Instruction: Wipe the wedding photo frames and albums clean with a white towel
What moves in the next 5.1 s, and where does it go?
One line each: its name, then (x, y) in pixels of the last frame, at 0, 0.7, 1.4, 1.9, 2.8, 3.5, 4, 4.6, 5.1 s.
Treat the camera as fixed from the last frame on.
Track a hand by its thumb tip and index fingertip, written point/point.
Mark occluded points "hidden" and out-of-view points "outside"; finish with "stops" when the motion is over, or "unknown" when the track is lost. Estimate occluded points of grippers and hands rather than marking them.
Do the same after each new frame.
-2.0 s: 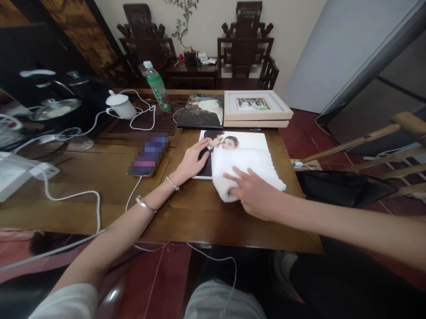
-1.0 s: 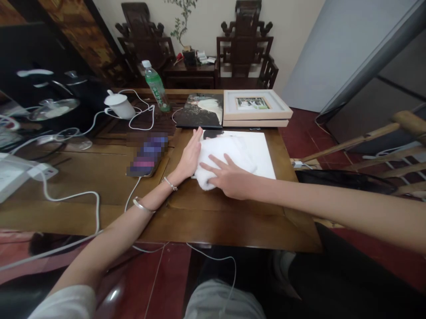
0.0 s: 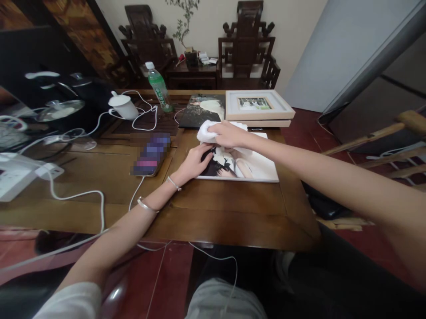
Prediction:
folded white towel: (218, 130) (272, 156) (262, 139) (269, 147) (259, 136) (266, 185) (254, 132) (258, 177) (248, 144)
right hand: (219, 140)/(214, 143) (277, 178)/(262, 179) (271, 153)/(262, 156) (273, 165)/(262, 166) (263, 149)/(254, 150) (266, 215)/(251, 214) (253, 145)/(243, 147) (261, 203)/(245, 203) (245, 161)/(237, 161)

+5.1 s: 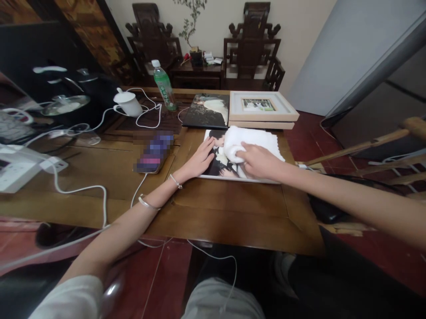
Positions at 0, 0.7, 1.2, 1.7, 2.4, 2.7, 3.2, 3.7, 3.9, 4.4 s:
folded white towel: (252, 144) (251, 180) (247, 141) (233, 168) (231, 131) (231, 131) (278, 153) (270, 153) (266, 138) (275, 167)
left hand: (215, 154)/(219, 140) (213, 154)/(218, 140) (215, 152)/(217, 140) (206, 140)/(210, 129) (216, 152)/(222, 146) (216, 153)/(221, 146) (220, 157)/(220, 143) stops
right hand: (248, 161)/(239, 161) (250, 210)/(232, 206) (242, 159)/(228, 155) (237, 191)/(224, 194) (230, 143)/(223, 146) (232, 141)/(227, 144) (280, 169)/(269, 169) (275, 170)/(263, 171) (270, 152)/(261, 153) (277, 191)/(262, 192)

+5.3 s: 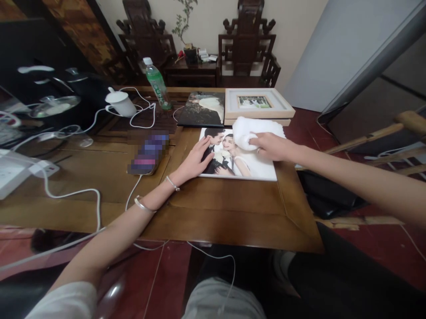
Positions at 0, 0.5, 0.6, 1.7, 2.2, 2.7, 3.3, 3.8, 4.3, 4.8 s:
folded white towel: (258, 133) (262, 173) (258, 157) (248, 138) (243, 130) (267, 173) (243, 134) (252, 152) (245, 153) (243, 146)
left hand: (215, 154)/(215, 139) (212, 153)/(214, 140) (212, 153)/(213, 140) (216, 153)/(220, 143) (215, 154)/(219, 145) (215, 154)/(219, 144) (212, 148)/(217, 138) (214, 151)/(217, 142) (210, 145)/(215, 139) (198, 137)/(205, 131)
right hand: (262, 149)/(253, 151) (266, 193)/(251, 195) (260, 176)/(247, 177) (245, 153)/(237, 155) (245, 142)/(237, 145) (270, 198)/(254, 197) (238, 152)/(228, 151) (261, 171)/(247, 175) (248, 176)/(234, 175) (248, 168)/(234, 167)

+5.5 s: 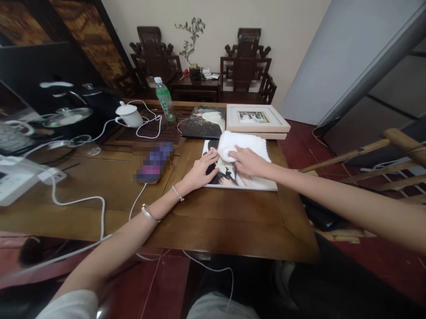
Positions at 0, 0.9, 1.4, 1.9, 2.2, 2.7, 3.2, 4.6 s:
folded white towel: (243, 146) (233, 161) (263, 102) (285, 159) (296, 149) (268, 160) (263, 167) (260, 163)
white wedding photo plaque with gold stand: (236, 164) (236, 164) (247, 131) (252, 141) (237, 153) (232, 169) (231, 169) (231, 165)
left hand: (220, 169)/(223, 158) (188, 149)/(196, 144) (208, 152)/(210, 154) (211, 155)/(218, 153) (199, 152)/(207, 151) (201, 154)/(208, 154) (203, 155)/(209, 158) (213, 166)/(212, 154)
right hand: (239, 160)/(231, 160) (225, 187)/(213, 179) (255, 136)/(250, 124) (278, 133)/(282, 122) (294, 135)/(304, 130) (275, 173)/(264, 178) (265, 188)/(252, 187) (261, 184)/(244, 180)

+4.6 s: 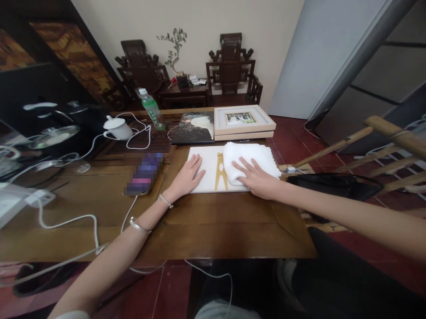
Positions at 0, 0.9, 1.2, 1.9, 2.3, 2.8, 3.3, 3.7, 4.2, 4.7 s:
folded white towel: (251, 162) (254, 171) (255, 172) (253, 159) (260, 181) (248, 147) (262, 187) (245, 154) (237, 173) (233, 166)
right hand: (254, 183)/(238, 181) (256, 194)/(239, 191) (257, 194)/(240, 191) (257, 179)/(240, 176) (263, 206)/(245, 203) (251, 164)/(237, 163) (265, 216)/(246, 212) (245, 174)/(230, 168) (237, 199)/(217, 193) (232, 184)/(215, 180)

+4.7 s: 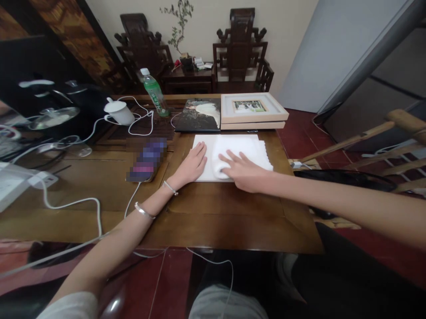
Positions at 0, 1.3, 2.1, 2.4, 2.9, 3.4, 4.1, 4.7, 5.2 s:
folded white towel: (240, 157) (234, 140) (231, 155) (229, 139) (229, 171) (213, 135) (258, 138) (262, 152) (257, 139)
left hand: (206, 158)/(207, 146) (205, 157)/(207, 146) (205, 158)/(208, 147) (201, 150)/(204, 142) (201, 148)/(204, 141) (207, 157)/(211, 149) stops
right hand: (238, 176)/(220, 171) (228, 157)/(213, 153) (231, 178)/(214, 174) (220, 158)/(208, 154) (225, 191)/(212, 191) (209, 145)/(204, 147) (261, 144)/(248, 144) (268, 167)/(255, 172) (261, 154)/(250, 157)

